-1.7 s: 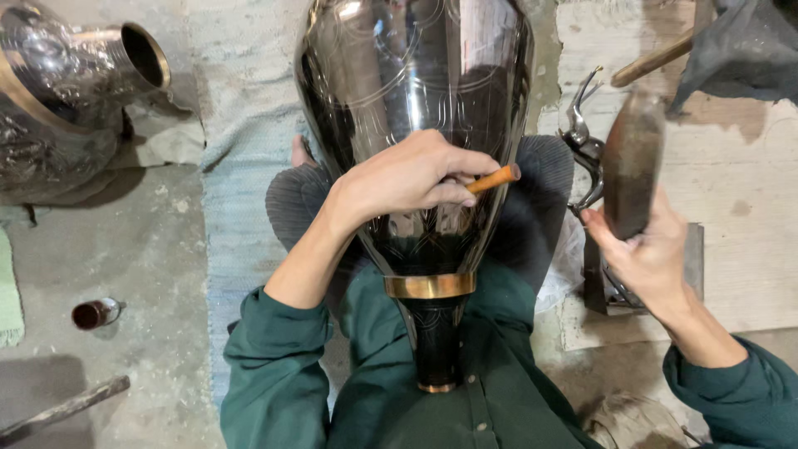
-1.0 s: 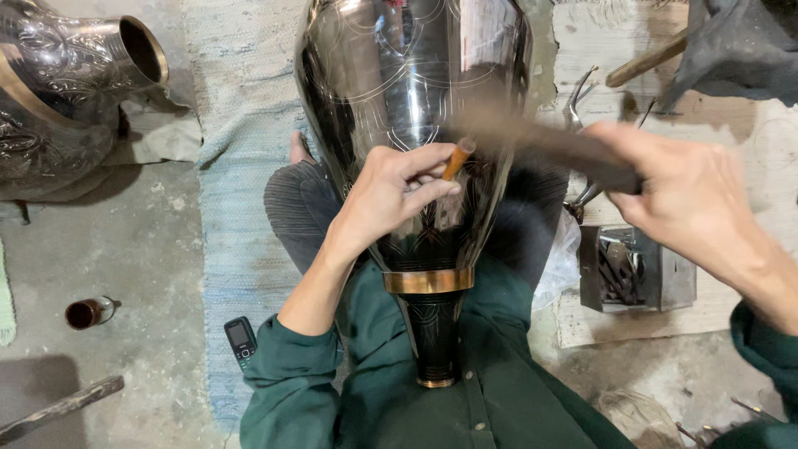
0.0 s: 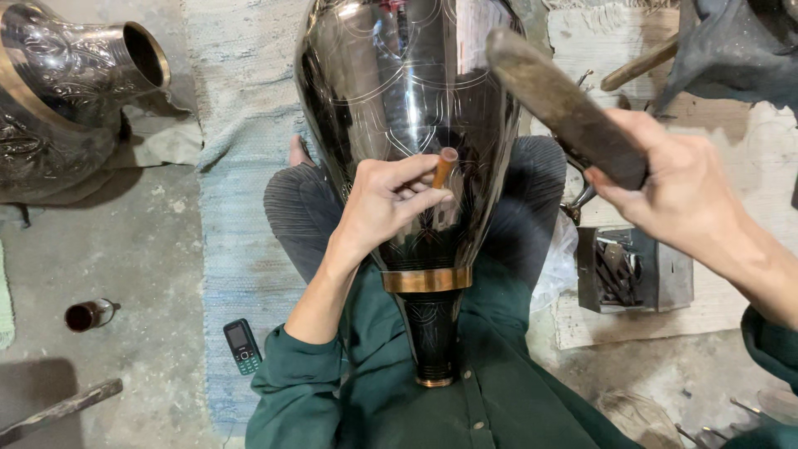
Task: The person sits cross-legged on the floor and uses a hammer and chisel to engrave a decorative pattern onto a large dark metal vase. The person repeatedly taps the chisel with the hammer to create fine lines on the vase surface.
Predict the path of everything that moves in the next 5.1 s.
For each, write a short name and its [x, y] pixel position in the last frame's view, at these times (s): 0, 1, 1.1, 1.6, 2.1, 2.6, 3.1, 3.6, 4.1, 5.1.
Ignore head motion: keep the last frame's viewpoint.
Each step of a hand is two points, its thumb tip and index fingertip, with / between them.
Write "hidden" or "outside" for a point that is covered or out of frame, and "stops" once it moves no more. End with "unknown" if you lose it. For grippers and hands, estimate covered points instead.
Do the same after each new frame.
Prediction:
small orange-handled chisel: [443, 171] [451, 177] [450, 177] [377, 124] [396, 120] [400, 124] [401, 123] [428, 117] [474, 119] [469, 115]
flat wooden mallet stick: [591, 130] [588, 164] [583, 156] [585, 132] [577, 93] [543, 35] [547, 65] [570, 65] [599, 125] [605, 113]
left hand: [446, 194]/[441, 164] [448, 202]/[452, 172] [447, 201]/[451, 173] [401, 132]/[380, 109] [420, 136]/[401, 107] [422, 138]/[404, 121] [427, 135]/[407, 123] [442, 136]/[427, 100] [466, 151]/[476, 109] [461, 145]/[470, 108]
right hand: [588, 175]/[590, 111] [612, 177]/[594, 136] [602, 192]/[596, 140] [571, 191]/[592, 123] [599, 121]/[586, 60] [561, 74]/[518, 4] [603, 65]/[557, 21] [607, 97]/[591, 44] [605, 165]/[619, 110] [612, 154]/[628, 98]

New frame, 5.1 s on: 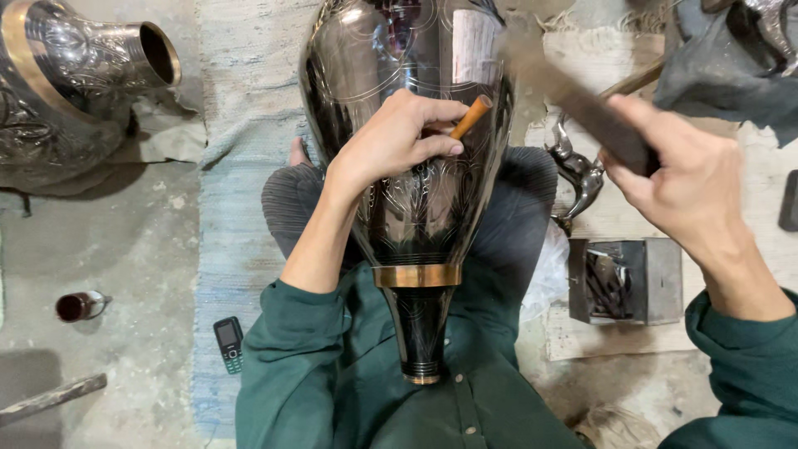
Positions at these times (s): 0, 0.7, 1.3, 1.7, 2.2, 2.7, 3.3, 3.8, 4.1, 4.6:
small orange-handled chisel: [469, 120] [407, 117] [401, 128] [401, 138] [412, 138] [443, 123] [453, 130] [440, 131] [433, 133] [427, 141]
flat wooden mallet stick: [598, 120] [584, 60] [536, 62] [571, 80] [535, 78] [588, 102] [585, 117] [576, 116] [583, 123] [564, 101]
left hand: [460, 148]/[471, 113] [424, 136]/[403, 99] [423, 138]/[402, 122] [426, 143]/[397, 126] [433, 145]/[412, 126] [453, 147]/[443, 111] [458, 154]/[455, 120] [450, 152]/[438, 127] [444, 156]/[438, 120] [446, 152]/[431, 143]
right hand: [606, 159]/[620, 105] [579, 102]/[582, 26] [590, 74]/[538, 22] [594, 90]/[555, 42] [584, 79]/[534, 40] [623, 135]/[605, 75] [611, 154]/[596, 88] [610, 150]/[594, 84] [605, 156]/[583, 93] [614, 122]/[574, 62]

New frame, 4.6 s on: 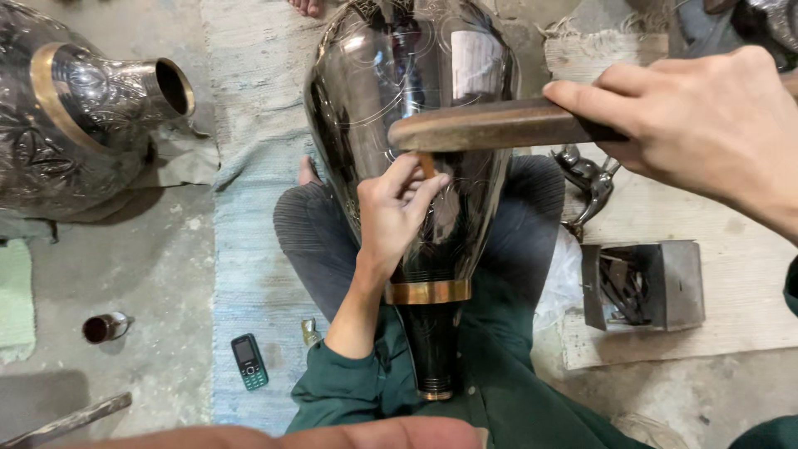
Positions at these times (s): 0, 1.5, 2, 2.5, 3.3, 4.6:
small orange-handled chisel: [426, 165] [422, 160] [447, 155] [437, 164] [412, 192] [462, 165]
flat wooden mallet stick: [555, 122] [557, 120] [583, 127] [567, 115] [524, 146] [579, 150]
left hand: [445, 175]/[430, 167] [436, 174]/[420, 144] [452, 182]/[447, 136] [449, 181]/[436, 141] [432, 189]/[410, 182] [469, 186]/[464, 149]
right hand: [606, 140]/[561, 87] [581, 148]/[566, 87] [588, 163]/[587, 108] [599, 155]/[589, 88] [580, 134]/[523, 100] [604, 177]/[594, 123]

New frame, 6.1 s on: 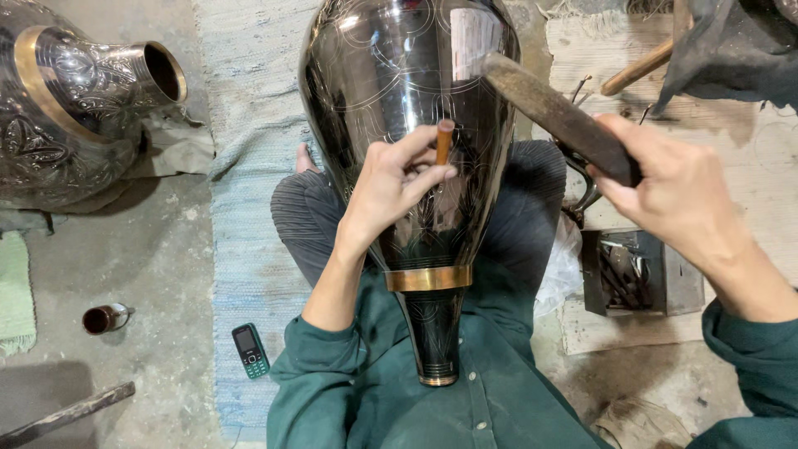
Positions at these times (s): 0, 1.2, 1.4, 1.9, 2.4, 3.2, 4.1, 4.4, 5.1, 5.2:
small orange-handled chisel: [444, 145] [420, 170] [407, 184] [398, 187] [414, 172] [477, 162] [454, 153] [450, 160] [464, 165] [464, 167]
flat wooden mallet stick: [583, 135] [547, 126] [520, 139] [514, 125] [521, 124] [584, 183] [587, 162] [594, 170] [610, 131] [593, 169]
left hand: [452, 170]/[450, 122] [436, 173]/[417, 164] [431, 179]/[413, 172] [422, 181]/[406, 181] [436, 175]/[423, 167] [472, 188]/[473, 161] [456, 177]/[461, 133] [455, 183]/[460, 138] [460, 191]/[470, 144] [463, 190]/[468, 146]
right hand: [592, 169]/[592, 120] [619, 120]/[564, 85] [588, 134]/[521, 88] [574, 127]/[518, 77] [593, 142]/[534, 78] [601, 211]/[597, 164] [600, 190]/[592, 140] [599, 193]/[585, 144] [602, 179]/[622, 121] [608, 195]/[594, 144]

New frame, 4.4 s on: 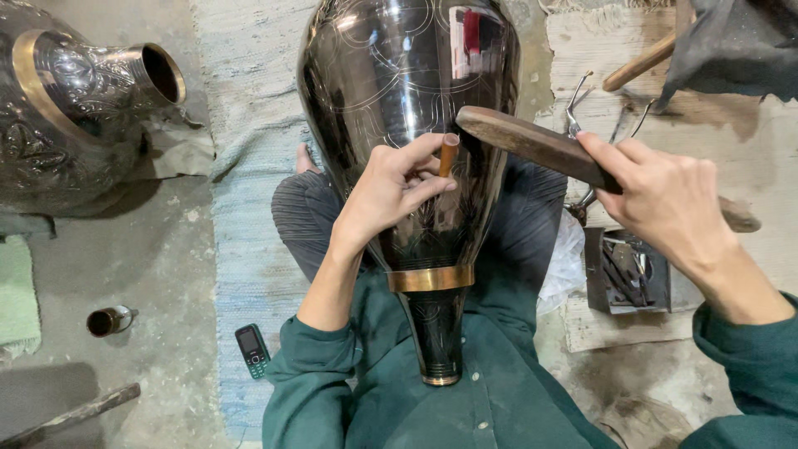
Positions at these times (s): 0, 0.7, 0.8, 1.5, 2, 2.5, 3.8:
small orange-handled chisel: [448, 157] [462, 162] [462, 165] [459, 172] [308, 119] [281, 135] [443, 127]
flat wooden mallet stick: [594, 166] [609, 126] [593, 165] [580, 176] [622, 121] [535, 118] [585, 140]
left hand: [452, 181]/[457, 136] [458, 189]/[468, 141] [461, 188]/[465, 143] [461, 194]/[466, 160] [340, 122]/[320, 106] [280, 128]/[279, 122] [444, 155]/[450, 102]
right hand: [598, 189]/[584, 139] [602, 175]/[622, 116] [608, 190]/[593, 140] [597, 200]/[584, 152] [577, 162]/[597, 147] [517, 105]/[507, 104] [570, 174]/[591, 148]

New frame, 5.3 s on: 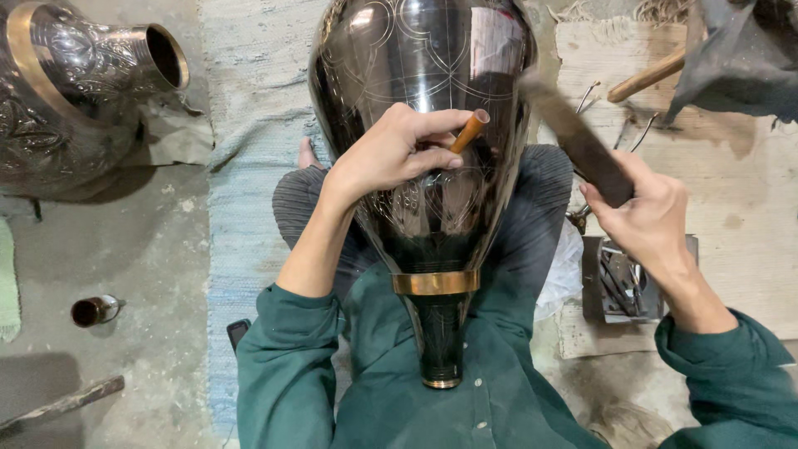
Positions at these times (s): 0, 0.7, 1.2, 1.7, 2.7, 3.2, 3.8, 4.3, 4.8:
small orange-handled chisel: [468, 132] [421, 130] [392, 149] [396, 143] [460, 125] [479, 136] [465, 137] [483, 163] [452, 143]
flat wooden mallet stick: [592, 155] [571, 80] [506, 68] [524, 36] [623, 107] [590, 160] [580, 168] [614, 175] [578, 151]
left hand: [461, 162]/[480, 113] [434, 152]/[425, 113] [419, 158]/[392, 141] [420, 151]/[393, 126] [459, 156]/[469, 106] [470, 167]/[490, 121] [461, 171]/[477, 126] [464, 185]/[489, 154] [453, 170]/[462, 129]
right hand: [587, 186]/[604, 158] [608, 96]/[591, 59] [589, 77]/[538, 33] [583, 72]/[563, 27] [609, 155]/[631, 132] [604, 186]/[609, 159] [605, 190]/[601, 164] [591, 193]/[614, 175] [605, 178]/[599, 140]

